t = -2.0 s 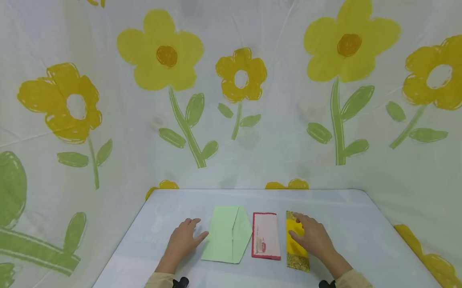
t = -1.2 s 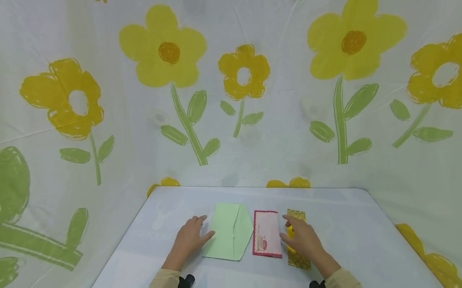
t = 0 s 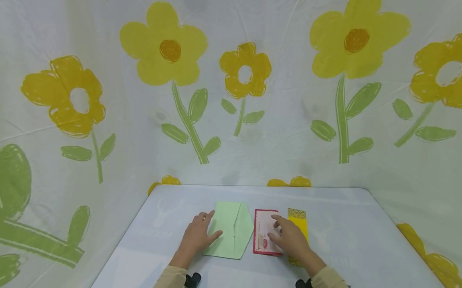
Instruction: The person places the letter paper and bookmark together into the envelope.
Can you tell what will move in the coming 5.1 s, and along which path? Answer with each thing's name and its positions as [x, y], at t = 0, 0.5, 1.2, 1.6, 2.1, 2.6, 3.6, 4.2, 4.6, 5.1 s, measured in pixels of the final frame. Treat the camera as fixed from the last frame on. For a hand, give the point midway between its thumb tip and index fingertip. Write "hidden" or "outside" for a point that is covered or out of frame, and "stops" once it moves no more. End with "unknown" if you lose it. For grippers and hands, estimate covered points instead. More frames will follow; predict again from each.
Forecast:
left hand: [216, 223] [220, 224] [224, 225] [227, 225] [229, 225] [231, 226] stops
right hand: [269, 228] [264, 228] [260, 229] [258, 229] [256, 229] [253, 228] [250, 229] [249, 228] [249, 227] [245, 228]

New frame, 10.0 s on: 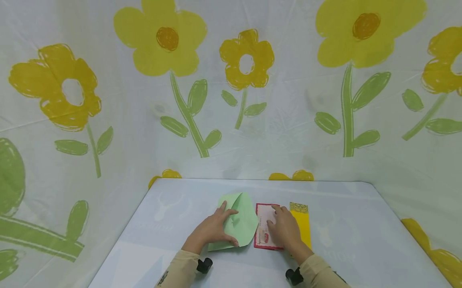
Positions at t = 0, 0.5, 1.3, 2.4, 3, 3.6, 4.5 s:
red-bordered letter paper: [265, 226] [265, 226] [266, 223] [270, 221] [273, 218] [270, 217] [257, 217]
right hand: [269, 216] [273, 216] [270, 220] [275, 215] [276, 211] [273, 208] [265, 208]

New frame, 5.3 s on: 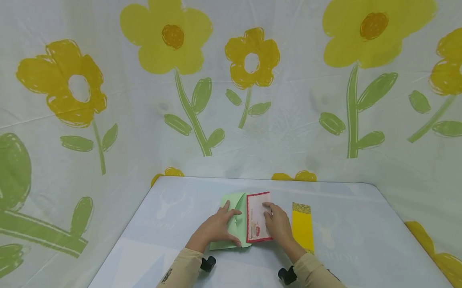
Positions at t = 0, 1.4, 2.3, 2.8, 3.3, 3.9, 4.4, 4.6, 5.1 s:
red-bordered letter paper: [258, 218] [252, 219] [249, 221] [249, 221] [248, 221] [247, 220] stops
right hand: [262, 210] [256, 213] [252, 213] [256, 214] [253, 215] [253, 214] [250, 216] stops

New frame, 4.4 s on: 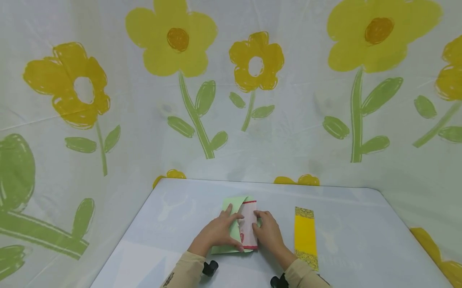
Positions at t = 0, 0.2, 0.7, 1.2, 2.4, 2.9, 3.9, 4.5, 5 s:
light green envelope: [235, 226] [235, 226] [235, 225] [235, 226] [236, 225] [236, 225] [240, 225] [244, 226] [246, 226]
red-bordered letter paper: [248, 225] [246, 224] [247, 224] [243, 224] [244, 223] [261, 227] stops
left hand: [243, 235] [243, 234] [242, 234] [242, 234] [242, 234] [243, 234] [246, 235] [250, 235] [253, 236]
right hand: [252, 219] [250, 220] [251, 219] [248, 220] [251, 217] [256, 217] [271, 217] [281, 219] [289, 221]

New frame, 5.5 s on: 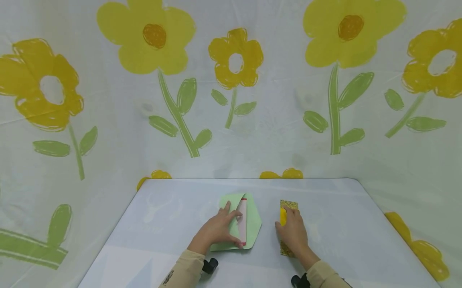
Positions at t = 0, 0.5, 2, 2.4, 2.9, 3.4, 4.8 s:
yellow bookmark: [285, 219] [285, 219] [289, 225] [290, 227] [290, 228] [290, 226] [278, 222]
right hand: [280, 216] [287, 216] [288, 221] [290, 220] [292, 217] [292, 215] [282, 210]

